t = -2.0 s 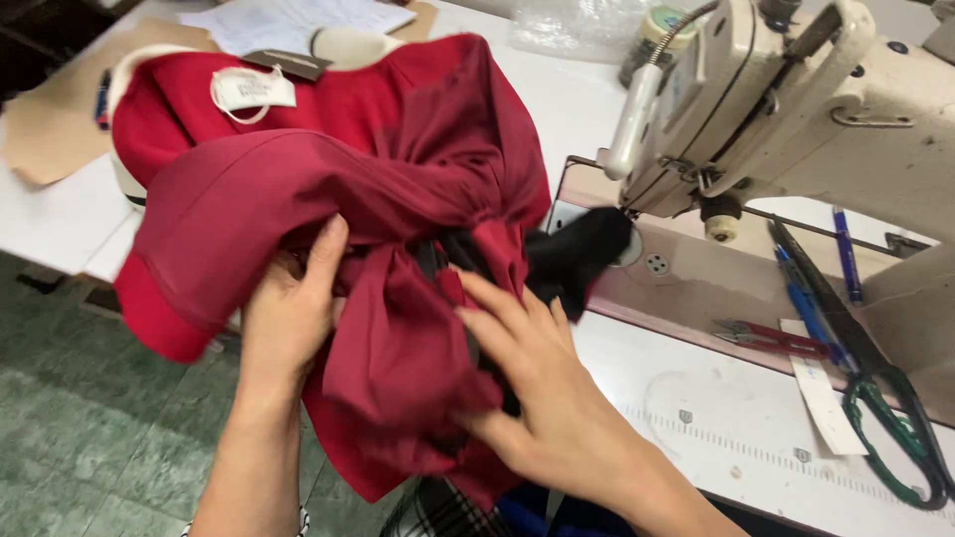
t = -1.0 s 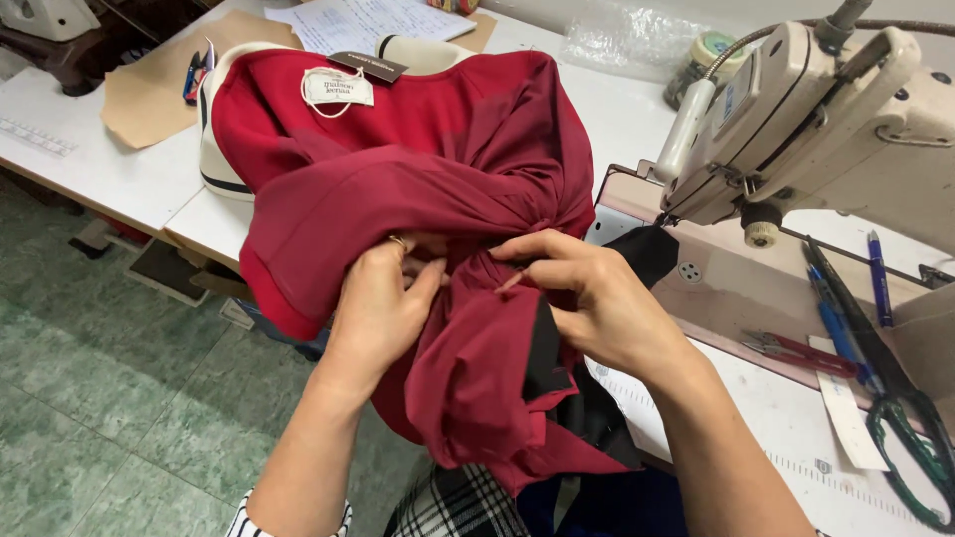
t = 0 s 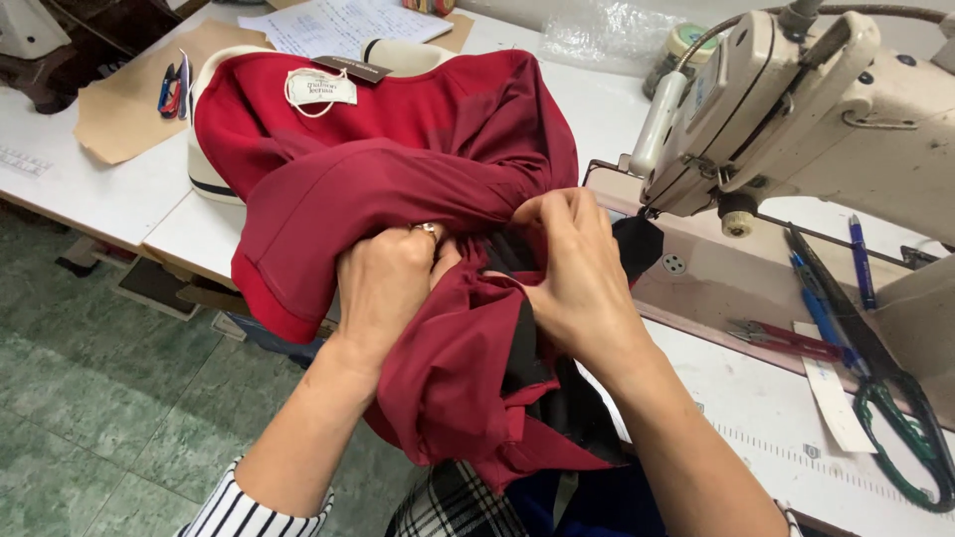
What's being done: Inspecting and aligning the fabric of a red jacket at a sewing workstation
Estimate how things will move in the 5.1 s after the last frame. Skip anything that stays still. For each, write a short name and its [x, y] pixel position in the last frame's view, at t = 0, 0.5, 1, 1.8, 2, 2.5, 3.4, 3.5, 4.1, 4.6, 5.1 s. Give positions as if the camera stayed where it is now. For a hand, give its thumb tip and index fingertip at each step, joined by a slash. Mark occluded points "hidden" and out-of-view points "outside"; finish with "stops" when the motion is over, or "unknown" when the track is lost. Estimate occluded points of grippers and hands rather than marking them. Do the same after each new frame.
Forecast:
red jacket: [410, 216] [417, 210] [426, 206] [435, 205] [438, 204] [440, 204] [434, 204] [432, 205] [440, 204] stops
left hand: [452, 249]/[427, 250] [456, 242]/[440, 246] [452, 239]/[444, 267] [470, 258]/[488, 237] [471, 253]/[486, 232] [472, 244]/[484, 221] [471, 249]/[474, 240] [465, 254]/[465, 248] [478, 255]/[476, 249] [467, 245]/[464, 239] [447, 231]/[445, 234]
right hand: [492, 284]/[515, 222] [492, 246]/[530, 199] [508, 224]/[527, 199] [499, 270]/[527, 238] [500, 249]/[527, 224] [539, 224]/[549, 225] [532, 285]/[521, 258] [539, 293]/[530, 285] [530, 265]/[542, 217] [529, 251]/[543, 200] [536, 244]/[540, 242]

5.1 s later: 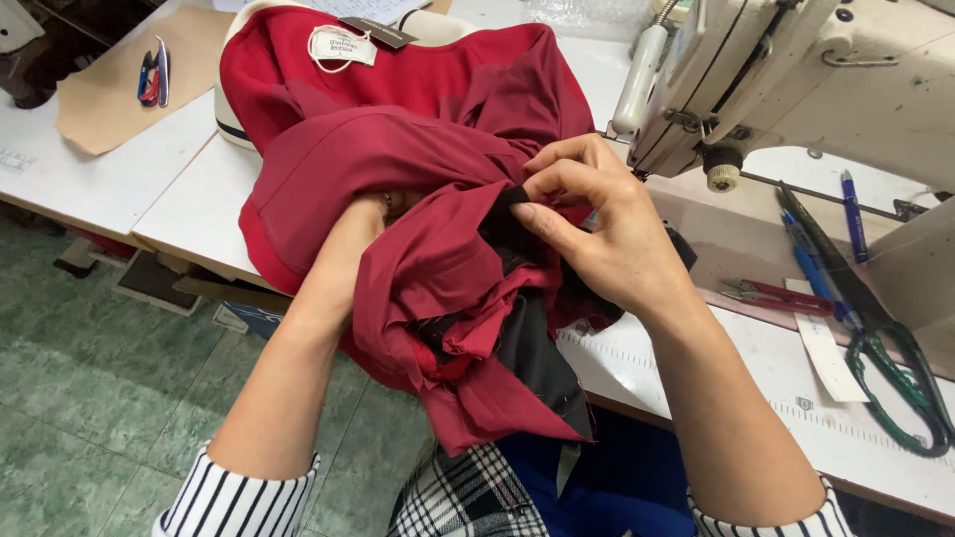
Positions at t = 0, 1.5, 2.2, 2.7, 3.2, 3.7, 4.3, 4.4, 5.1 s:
red jacket: [424, 176] [390, 197] [382, 194] [383, 193] [397, 196] stops
left hand: [434, 206]/[432, 210] [421, 232]/[426, 244] [439, 231]/[432, 233] [434, 229]/[436, 236] [471, 230]/[466, 226] [466, 237]/[461, 240] [464, 232]/[457, 246] [457, 235]/[451, 246] [453, 242]/[452, 223]
right hand: [519, 210]/[523, 208] [496, 219]/[517, 178] [496, 227]/[510, 187] [511, 208]/[511, 171] [532, 233]/[546, 193] [514, 258]/[537, 204] [527, 220]/[538, 196] [531, 234]/[531, 202] [532, 261]/[553, 218]

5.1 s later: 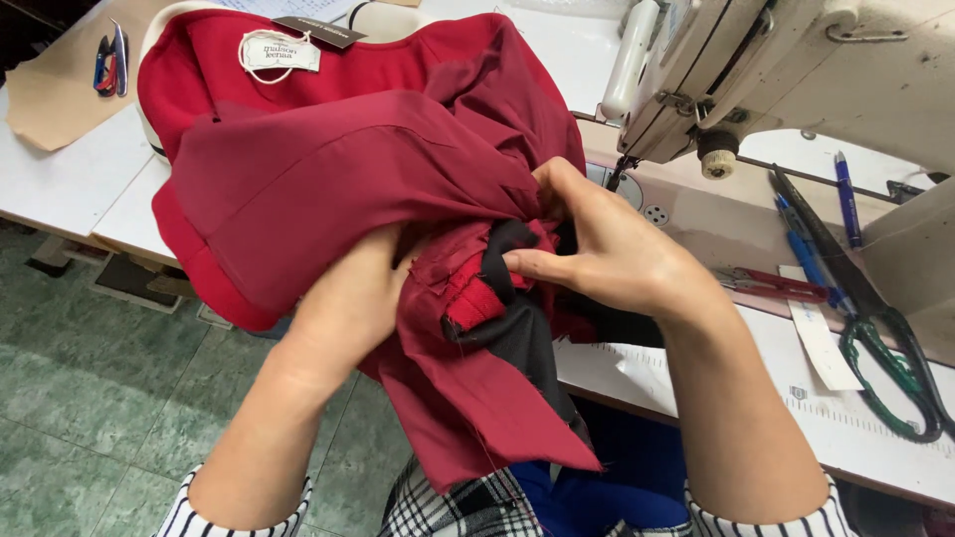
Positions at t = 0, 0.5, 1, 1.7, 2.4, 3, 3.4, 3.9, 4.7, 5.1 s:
red jacket: [373, 194] [376, 193] [371, 195] [384, 193] [380, 197] [386, 186] [400, 174] [408, 191] [407, 207] [410, 210]
left hand: [430, 241]/[429, 220] [424, 241]/[422, 243] [429, 235]/[425, 257] [448, 236]/[456, 232] [455, 244]/[463, 230] [473, 210]/[466, 202] [447, 191]/[428, 181] [516, 260]/[477, 265] [503, 267]/[531, 229] [502, 254]/[519, 232]
right hand: [514, 260]/[536, 214] [521, 223]/[528, 185] [527, 236]/[537, 199] [516, 251]/[530, 211] [529, 239]/[549, 199] [467, 375]/[476, 315] [555, 348]/[541, 334] [546, 367]/[527, 337] [656, 301]/[616, 332] [584, 348]/[593, 387]

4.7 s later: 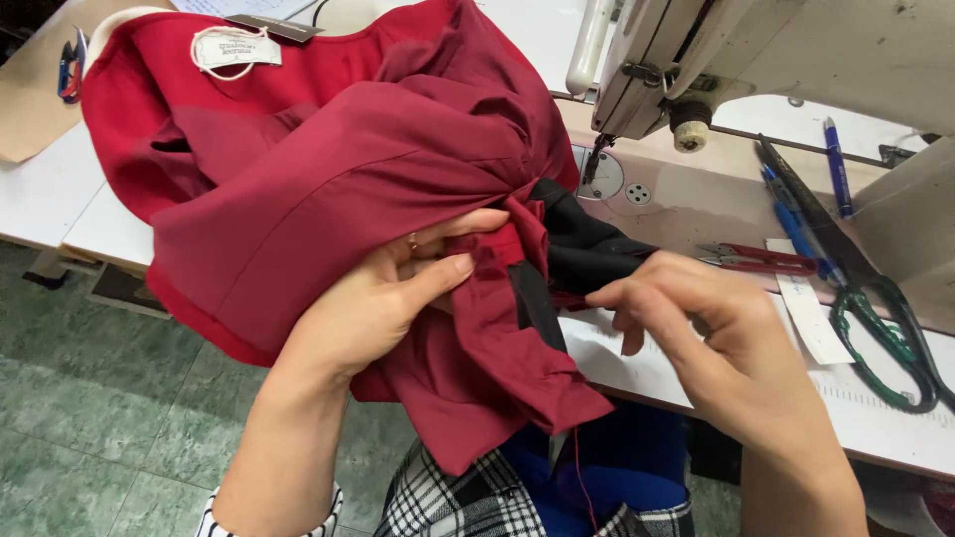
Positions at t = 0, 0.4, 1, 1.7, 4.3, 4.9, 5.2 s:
red jacket: [366, 201] [374, 205] [347, 223] [358, 224] [351, 227] [357, 224] [359, 225]
left hand: [469, 259]/[499, 217] [471, 245]/[491, 221] [396, 230]/[369, 192] [427, 258]/[436, 225] [492, 279]/[477, 207] [476, 278]/[477, 210] [456, 271]/[476, 210]
right hand: [627, 286]/[590, 320] [562, 337]/[575, 376] [608, 279]/[624, 313] [602, 280]/[605, 297] unknown

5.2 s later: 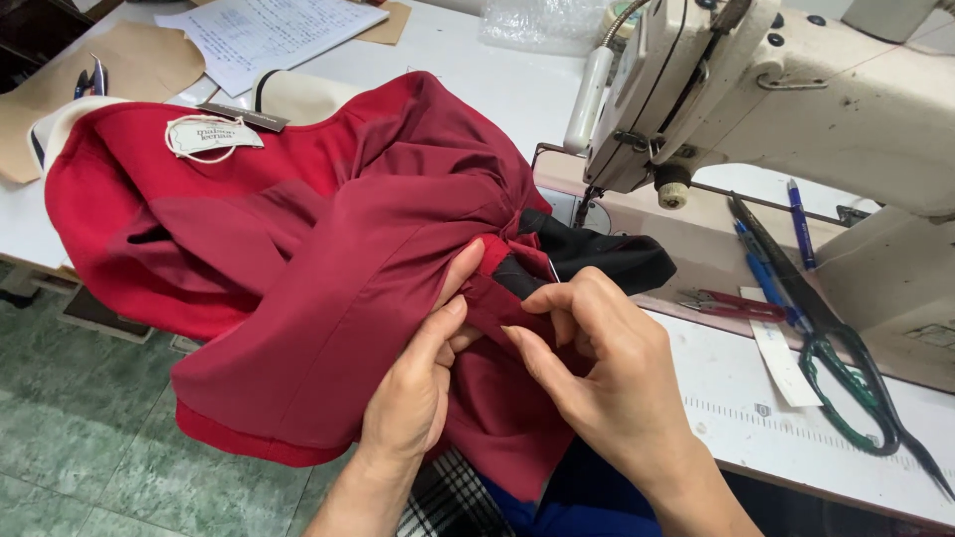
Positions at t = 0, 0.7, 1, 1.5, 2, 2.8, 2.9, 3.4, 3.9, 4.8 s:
hand sewing needle with red thread: [554, 270] [519, 307] [514, 311] [506, 318] [506, 301] [505, 302] [505, 302] [504, 308] [505, 307] [481, 289]
left hand: [459, 303]/[477, 247] [477, 296]/[481, 248] [478, 297]/[481, 251] [478, 299]/[480, 261] [476, 295]/[482, 257] [483, 296]/[481, 261] [483, 297]/[483, 261] [482, 300]/[483, 262] [485, 298]/[485, 262] [492, 300]/[472, 244]
right hand: [510, 330]/[533, 314] [507, 340]/[506, 334] [583, 308]/[550, 247] [521, 326]/[520, 327] [517, 324]/[513, 326] [517, 323]/[511, 322] [515, 322]/[512, 321] [516, 326]/[511, 321] [517, 325]/[515, 323] [526, 313]/[530, 306]

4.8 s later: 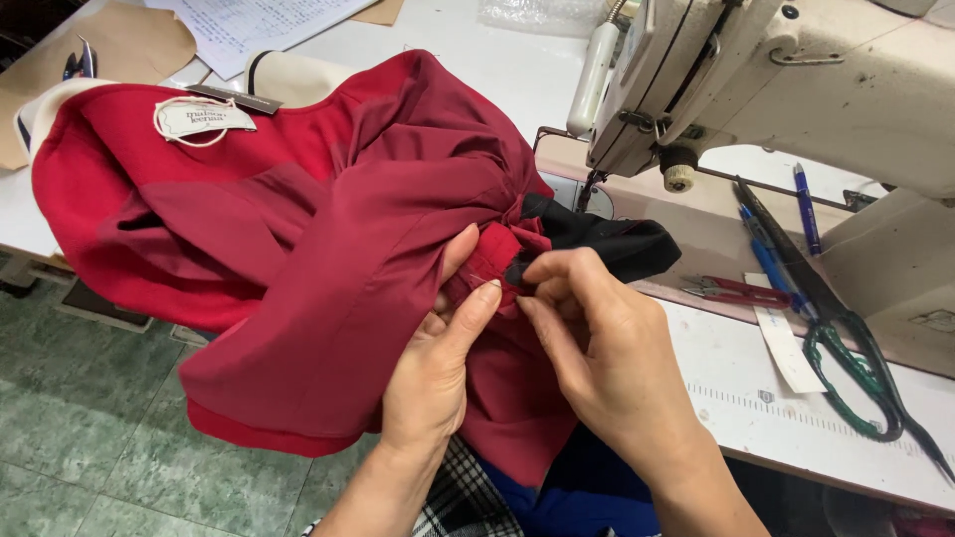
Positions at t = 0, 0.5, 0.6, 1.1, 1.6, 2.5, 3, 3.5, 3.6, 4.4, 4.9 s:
hand sewing needle with red thread: [480, 279] [515, 299] [511, 291] hidden hidden hidden [529, 279] [527, 280] [528, 279] [538, 292] [537, 289]
left hand: [491, 290]/[471, 232] [501, 295]/[476, 240] [501, 296]/[479, 241] [510, 285]/[490, 238] [509, 274]/[489, 236] [500, 278]/[482, 240] [498, 277]/[486, 244] [499, 280]/[489, 247] [500, 280]/[490, 247] [499, 277]/[490, 243] [510, 286]/[483, 241]
right hand: [527, 303]/[531, 296] [529, 313]/[532, 287] [522, 306]/[520, 283] [584, 306]/[577, 303] [806, 325]/[793, 323] [713, 330]/[708, 329] [548, 295]/[542, 304] [547, 296]/[538, 303] [548, 294]/[538, 302] [560, 310]/[551, 318] [562, 308]/[547, 309]

